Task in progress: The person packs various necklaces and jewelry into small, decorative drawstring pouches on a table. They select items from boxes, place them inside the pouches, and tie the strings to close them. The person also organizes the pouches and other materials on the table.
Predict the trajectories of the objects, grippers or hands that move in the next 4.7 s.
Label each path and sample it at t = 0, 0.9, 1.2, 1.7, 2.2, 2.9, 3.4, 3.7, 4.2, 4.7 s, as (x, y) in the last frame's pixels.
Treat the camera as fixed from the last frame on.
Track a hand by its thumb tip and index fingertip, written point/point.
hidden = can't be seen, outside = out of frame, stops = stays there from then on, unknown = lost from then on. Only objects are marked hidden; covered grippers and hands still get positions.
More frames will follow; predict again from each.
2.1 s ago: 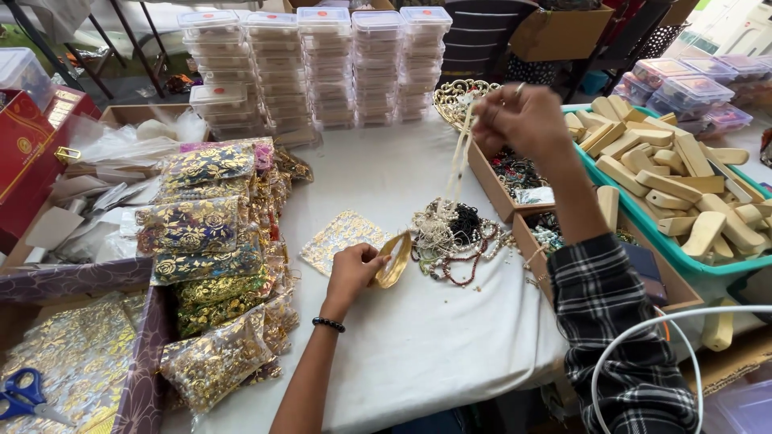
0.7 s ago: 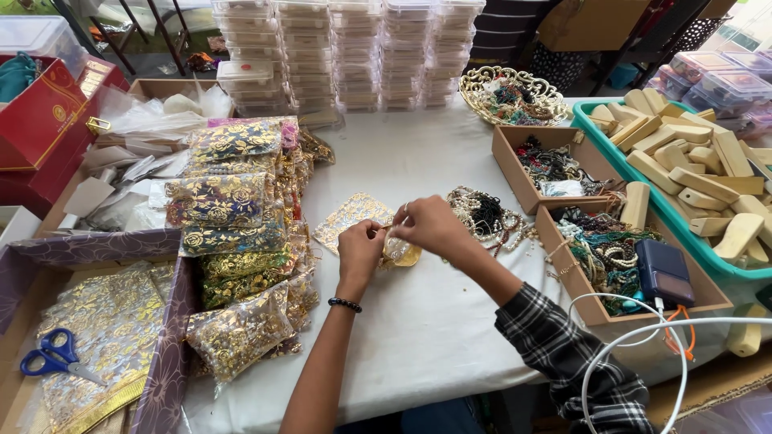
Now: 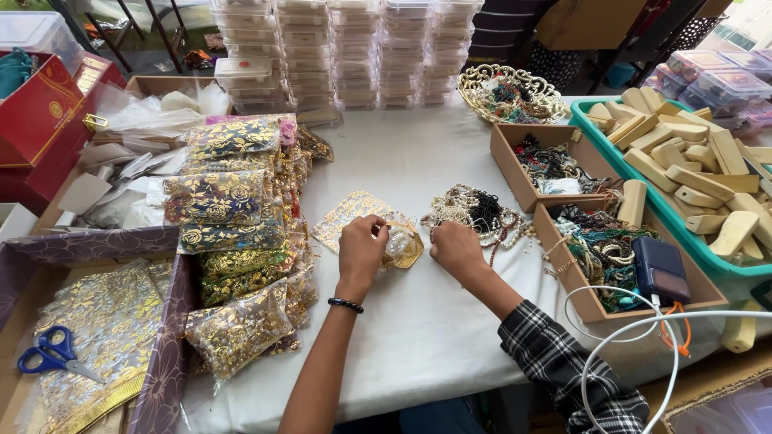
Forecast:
white and gold organza pouch: (364, 223) (366, 222) (365, 223) (364, 223) (364, 224) (362, 222) (364, 222) (365, 222) (366, 224) (377, 234)
dark red bead necklace: hidden (460, 184) (398, 231) (394, 250) (395, 250) (395, 248) hidden hidden hidden hidden
light green bead strand: hidden (445, 252) (445, 252) (462, 230) (483, 204) (401, 205) (399, 248) (400, 246) hidden hidden
left hand: (385, 227)/(384, 225) (386, 228)/(384, 227) (386, 227)/(385, 225) (385, 224)/(383, 224) (385, 225)/(383, 225) (385, 226)/(382, 224) (386, 225)/(384, 225) (391, 229)/(389, 227) (374, 260)/(379, 242) (384, 270)/(380, 271)
right hand: (437, 246)/(440, 245) (477, 152)/(478, 143) (411, 202)/(408, 197) (443, 257)/(451, 256) (498, 184)/(504, 181) (417, 191)/(420, 188) (401, 285)/(414, 274) (411, 241)/(411, 229) (424, 236)/(426, 226) (427, 243)/(424, 237)

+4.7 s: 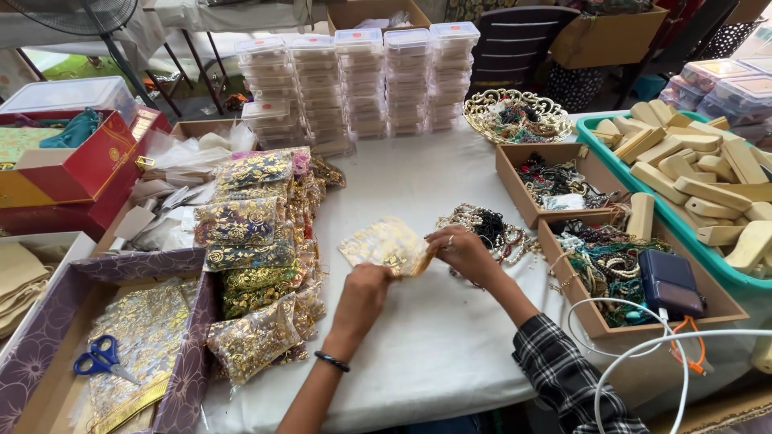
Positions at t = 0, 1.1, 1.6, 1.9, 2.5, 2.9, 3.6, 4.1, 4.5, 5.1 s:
white and gold organza pouch: (386, 247) (393, 266) (392, 265) (398, 268) (402, 266) (313, 268) (273, 298) stops
white and gold organza pouch: hidden hidden hidden hidden hidden hidden (174, 324) (218, 247) (393, 223) (387, 238)
left hand: (391, 281)/(388, 282) (372, 287)/(369, 285) (380, 304)/(376, 289) (368, 267)/(366, 265) (384, 269)/(385, 263) (288, 271)/(303, 265) (151, 328)/(149, 331) (178, 205)/(169, 202) (376, 211)/(377, 192) (407, 267)/(403, 263)
right hand: (432, 254)/(429, 249) (432, 266)/(430, 259) (433, 284)/(423, 276) (425, 244)/(427, 251) (407, 278)/(398, 246) (325, 265)/(321, 263) (329, 277)/(338, 262) (493, 233)/(498, 227) (488, 219)/(489, 214) (512, 158)/(512, 157)

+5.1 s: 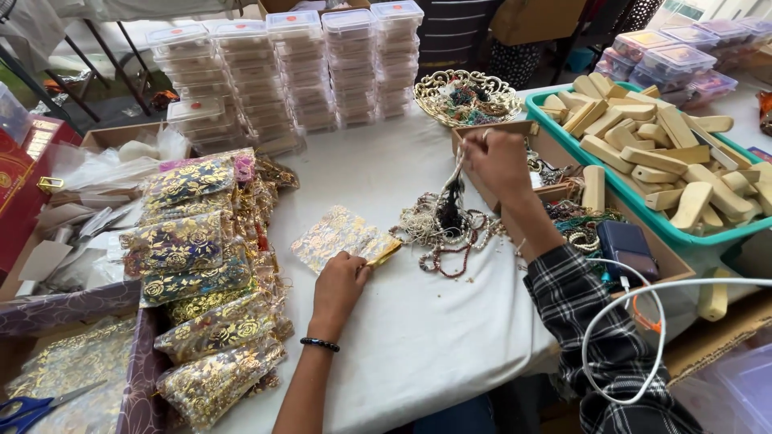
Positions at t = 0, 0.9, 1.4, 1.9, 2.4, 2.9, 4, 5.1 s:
long white pearl necklace: (455, 175) (358, 144) (369, 189) (356, 219) (364, 245) (370, 257) hidden hidden
brown bead necklace: (451, 260) (451, 260) (451, 260) (451, 260) (451, 260) (451, 260) (372, 230) hidden
left hand: (369, 269)/(365, 265) (356, 257)/(356, 255) (353, 255)/(353, 254) (354, 254)/(353, 252) (350, 253)/(350, 251) (348, 248)/(348, 247) (351, 248)/(352, 247) (381, 304)/(377, 248)
right hand: (464, 146)/(463, 144) (374, 20)/(377, 32) (365, 108)/(365, 104) (358, 181)/(361, 177) (366, 218)/(369, 212) (404, 247)/(402, 237) (396, 193)/(400, 190) (414, 228)/(396, 227)

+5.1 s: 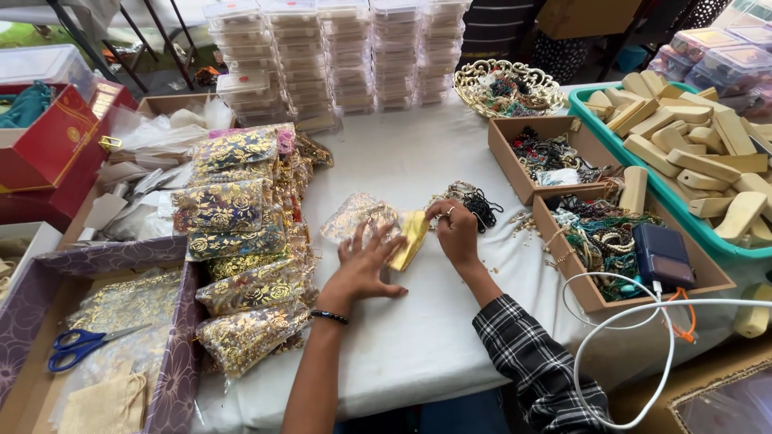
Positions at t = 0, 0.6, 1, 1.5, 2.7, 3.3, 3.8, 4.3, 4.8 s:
white and gold organza pouch: (372, 228) (368, 222) (374, 233) (376, 232) (417, 239) (388, 222) (393, 225) (403, 235) (400, 242)
left hand: (406, 286)/(406, 232) (384, 252)/(394, 236) (348, 213)/(364, 210) (339, 210)/(359, 201) (402, 248)/(408, 239) (376, 231)/(380, 216) (385, 232)/(388, 220) (380, 221)/(386, 219) (366, 216)/(376, 212)
right hand: (443, 216)/(426, 214) (433, 233)/(413, 212) (421, 240)/(406, 227) (408, 235)/(407, 228) (435, 205)/(426, 209) (438, 216)/(418, 200) (424, 225)/(413, 211) (418, 215)/(415, 212) (433, 207)/(434, 212)

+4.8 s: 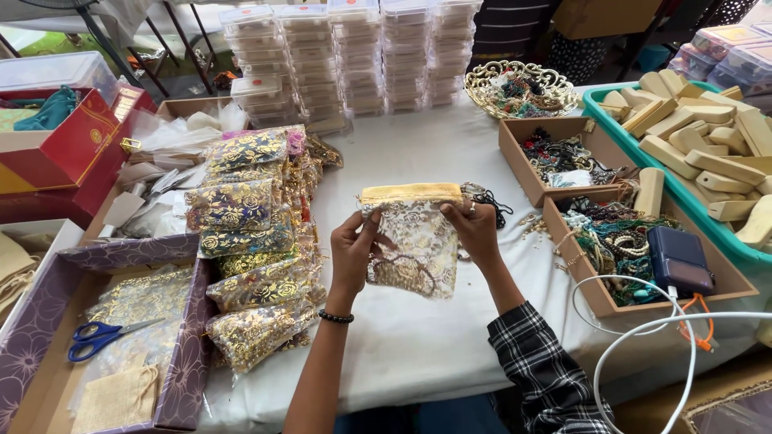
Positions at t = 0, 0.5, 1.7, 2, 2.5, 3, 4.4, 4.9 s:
white and gold organza pouch: (411, 241) (400, 223) (402, 240) (406, 240) (406, 240) (428, 255) (109, 377) (109, 377)
left hand: (377, 214)/(388, 211) (375, 247)/(378, 237) (383, 256)/(384, 247) (403, 270)/(397, 255) (398, 253)/(396, 253) (418, 271)/(411, 251) (349, 224)/(389, 221) (354, 223)/(390, 218)
right hand: (445, 206)/(447, 211) (431, 242)/(421, 235) (432, 246)/(431, 241) (431, 252)/(431, 238) (434, 257)/(433, 250) (430, 244)/(432, 243) (244, 284)/(251, 268) (168, 337)/(170, 327)

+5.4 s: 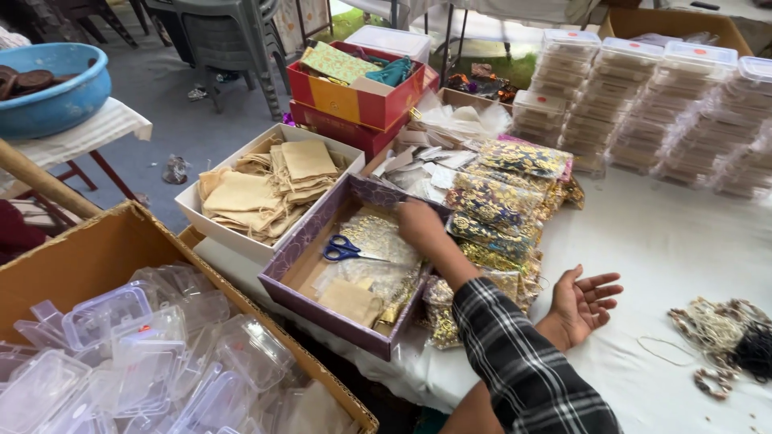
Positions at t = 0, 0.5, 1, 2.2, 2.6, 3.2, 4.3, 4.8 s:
open red box of fabric pouches: (356, 82) (356, 82) (356, 82) (292, 100) (224, 179) (235, 176) stops
clear lidded plastic container: (388, 43) (388, 43) (388, 43) (388, 43) (388, 43) (388, 43) (388, 53) (442, 114)
left hand: (578, 266)/(617, 277) (580, 267)/(614, 273) (595, 273)/(621, 285) (339, 129)/(336, 117) (281, 214)/(276, 211) (360, 138)/(348, 129) (400, 72)/(390, 76) (387, 113)/(392, 111)
right hand: (389, 226)/(388, 223) (377, 231)/(386, 226) (411, 221)/(411, 212) unknown

